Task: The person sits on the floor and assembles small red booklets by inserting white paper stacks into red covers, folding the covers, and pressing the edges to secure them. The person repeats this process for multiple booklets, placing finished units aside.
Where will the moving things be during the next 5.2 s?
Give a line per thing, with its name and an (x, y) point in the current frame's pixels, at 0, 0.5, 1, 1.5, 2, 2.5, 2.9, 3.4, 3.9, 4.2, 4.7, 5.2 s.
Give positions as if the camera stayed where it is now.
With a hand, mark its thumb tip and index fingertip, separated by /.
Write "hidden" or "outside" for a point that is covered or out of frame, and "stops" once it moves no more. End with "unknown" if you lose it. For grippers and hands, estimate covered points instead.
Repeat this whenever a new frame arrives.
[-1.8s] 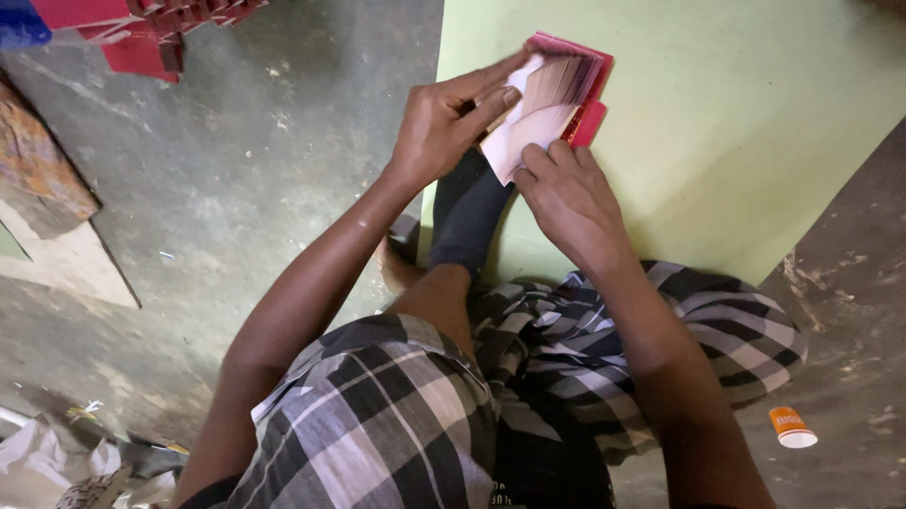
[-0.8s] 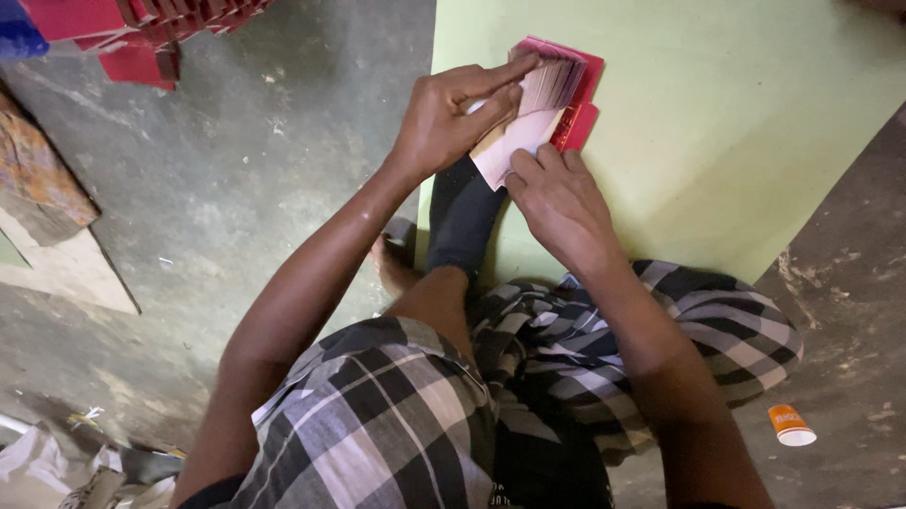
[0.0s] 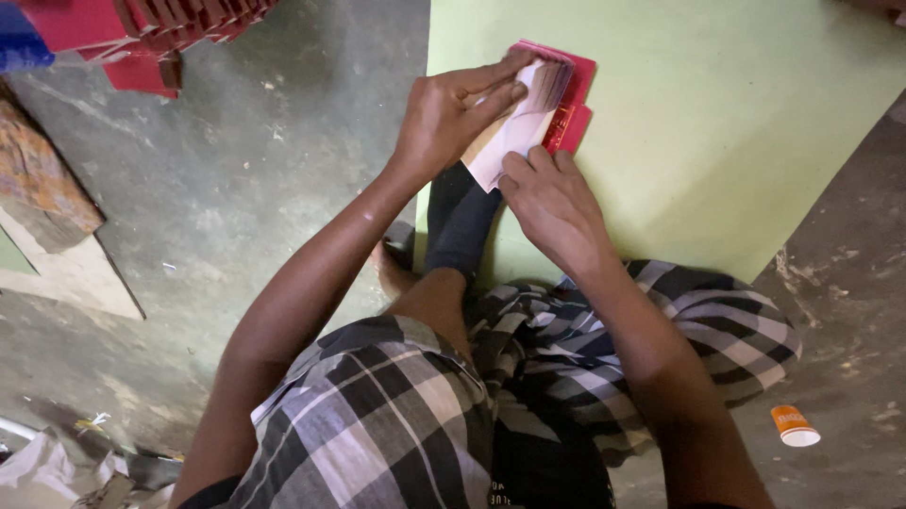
left hand: (524, 89)/(531, 47) (516, 97)/(530, 59) (521, 94)/(534, 58) (533, 94)/(536, 51) (526, 140)/(539, 141) (534, 154)/(567, 120) (505, 94)/(493, 28) (501, 120)/(481, 39) (503, 109)/(506, 58) (505, 102)/(516, 61) (510, 101)/(518, 62) (514, 95)/(524, 58)
right hand: (516, 196)/(512, 191) (513, 197)/(511, 194) (511, 196)/(512, 192) (512, 197)/(512, 194) (545, 182)/(555, 203) (531, 185)/(537, 192) (532, 191)/(527, 186) stops

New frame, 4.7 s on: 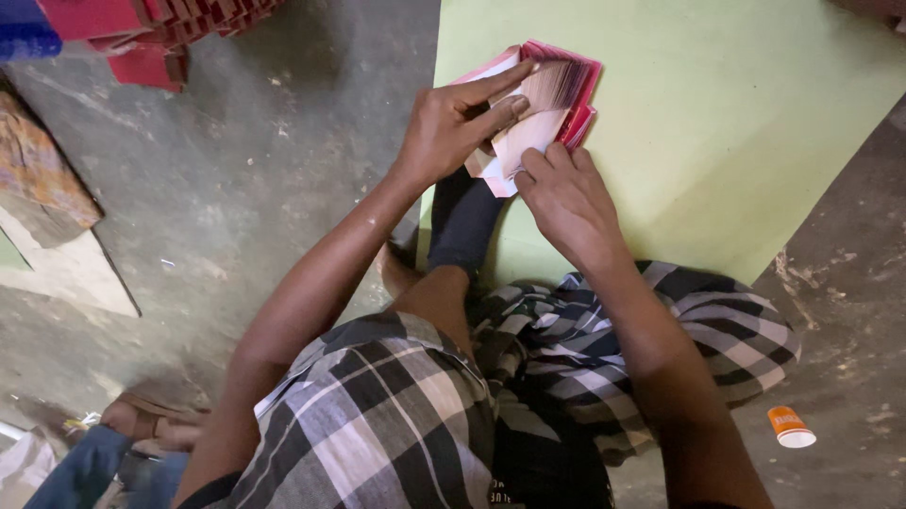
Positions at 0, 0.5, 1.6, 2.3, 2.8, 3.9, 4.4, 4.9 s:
thick stack of red die-cut covers: (537, 110) (536, 114) (534, 112) (534, 113) (553, 110) (525, 35) hidden hidden
left hand: (515, 102)/(523, 63) (519, 96)/(530, 60) (530, 91)/(537, 53) (542, 91)/(544, 49) (529, 121)/(537, 55) unknown
right hand: (530, 192)/(527, 186) (529, 192)/(525, 188) (524, 192)/(522, 188) (524, 189)/(521, 184) (609, 107)/(578, 98) (571, 67)/(579, 35) unknown

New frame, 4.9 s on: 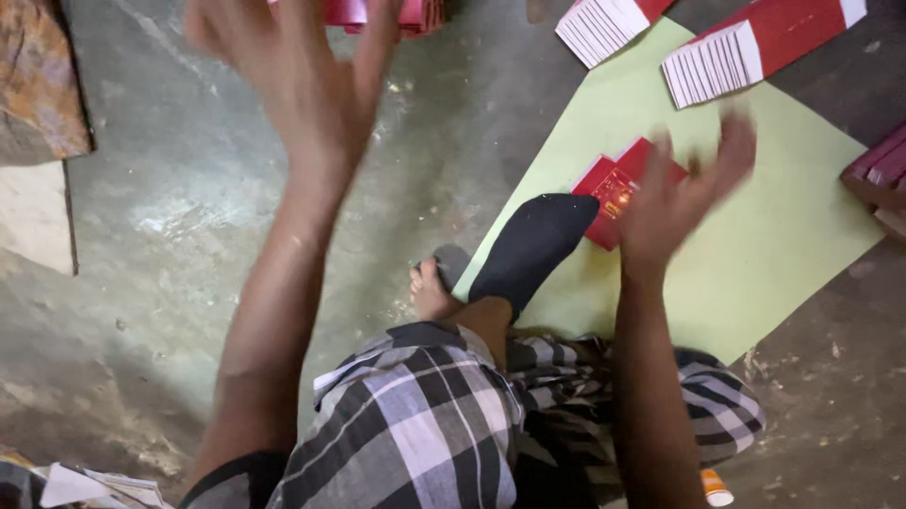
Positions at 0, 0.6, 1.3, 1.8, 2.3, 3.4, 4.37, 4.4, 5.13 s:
thin stack of red cross-shaped covers: (620, 192) (612, 187) (633, 186) (621, 191) (613, 196) (652, 200) (688, 247) (694, 256) (678, 336)
left hand: (412, 36)/outside (569, 216)/(582, 179) (624, 171)/(595, 124) (632, 165)/(604, 116) (620, 185)/(600, 153) (603, 194)/(632, 167) (629, 210)/(638, 190) (622, 211)/(631, 194) (579, 250)/(591, 235)
right hand: (652, 143)/(713, 121) (634, 207)/(642, 191) (650, 200)/(658, 182) (636, 197)/(645, 178) (631, 198)/(640, 178) (613, 211)/(685, 185) (716, 250)/(720, 234) (722, 258)/(726, 245) (749, 223)/(746, 210)

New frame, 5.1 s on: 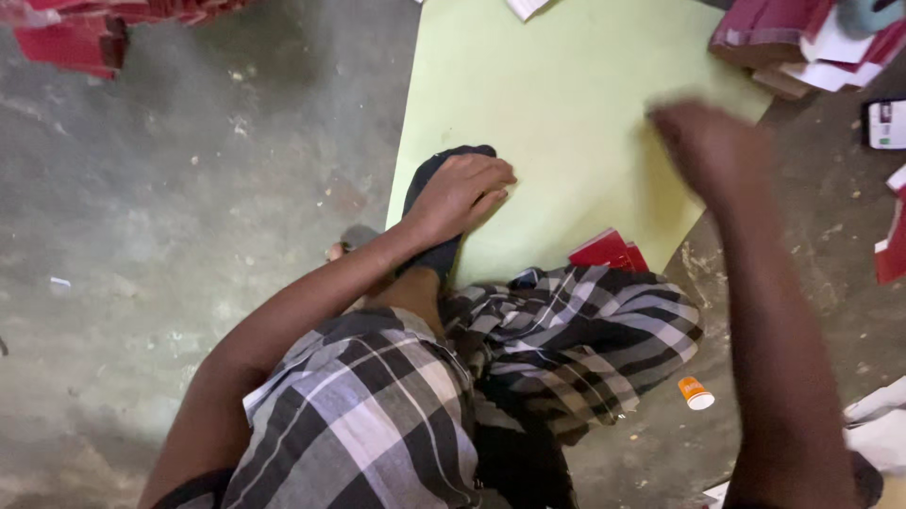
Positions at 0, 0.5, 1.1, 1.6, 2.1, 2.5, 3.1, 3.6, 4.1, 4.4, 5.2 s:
stack of red and white card strips: (528, 6) outside outside (564, 136) (527, 96) (537, 146) (571, 173) (599, 179) (602, 174) (606, 178) (528, 154)
left hand: (503, 197)/(511, 179) (478, 233)/(489, 214) (481, 203)/(485, 193) (540, 166)/(544, 141) (468, 129)/(479, 101) (512, 145)/(514, 137) (518, 168)/(529, 156) (533, 182)/(538, 172) (526, 180)/(531, 168) (536, 178)/(544, 159) (486, 141)/(493, 122)
right hand: (658, 125)/(653, 113) outside outside (545, 157)/(562, 115) (492, 146)/(513, 102) (529, 144)/(523, 133) (540, 171)/(541, 167) (554, 186)/(551, 189) (545, 180)/(547, 171) (549, 181)/(554, 174) (588, 187)/(590, 180)

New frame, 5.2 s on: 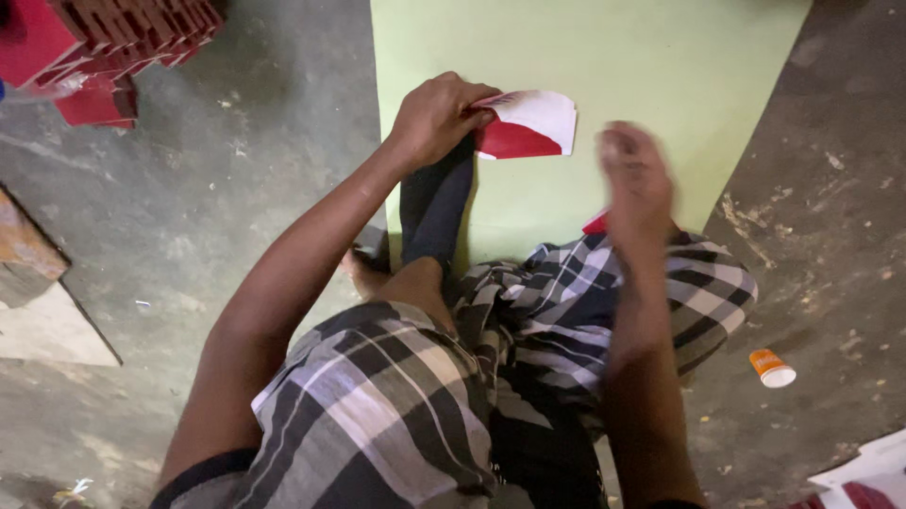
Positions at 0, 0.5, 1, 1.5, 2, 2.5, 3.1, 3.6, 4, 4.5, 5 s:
left hand: (490, 118)/(496, 96) (507, 155)/(514, 112) (497, 172)/(511, 122) (485, 188)/(504, 126) (495, 183)/(503, 119) (493, 186)/(500, 120) stops
right hand: (606, 149)/(610, 141) (656, 154)/(650, 141) (675, 114)/(653, 105) (569, 121)/(574, 117) (554, 121)/(563, 107) (557, 117)/(558, 105) (545, 120)/(554, 104) (551, 115)/(554, 98) (554, 116)/(551, 112) (549, 119)/(556, 111) (534, 117)/(546, 100)

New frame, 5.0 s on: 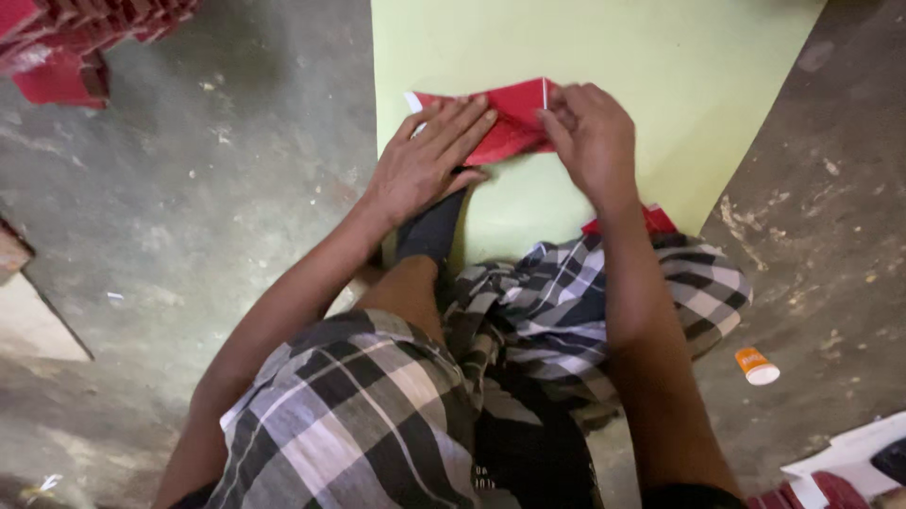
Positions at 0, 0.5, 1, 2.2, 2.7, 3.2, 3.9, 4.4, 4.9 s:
stack of red and white card strips: (500, 120) (496, 120) (496, 117) (491, 116) (485, 113) (486, 112) (484, 110) stops
left hand: (488, 182)/(493, 110) (484, 180)/(486, 111) (483, 178)/(484, 108) (454, 149)/(478, 115) (453, 152)/(473, 115) (452, 146)/(471, 109) (453, 142)/(467, 113) (455, 146)/(464, 109) (454, 141)/(454, 99)
right hand: (534, 111)/(546, 93) (533, 109)/(541, 90) (533, 111)/(543, 89) (517, 110)/(527, 86) (519, 101)/(529, 79) (514, 107)/(525, 85) (514, 101)/(527, 83) (499, 101)/(513, 77) (507, 96)/(519, 80)

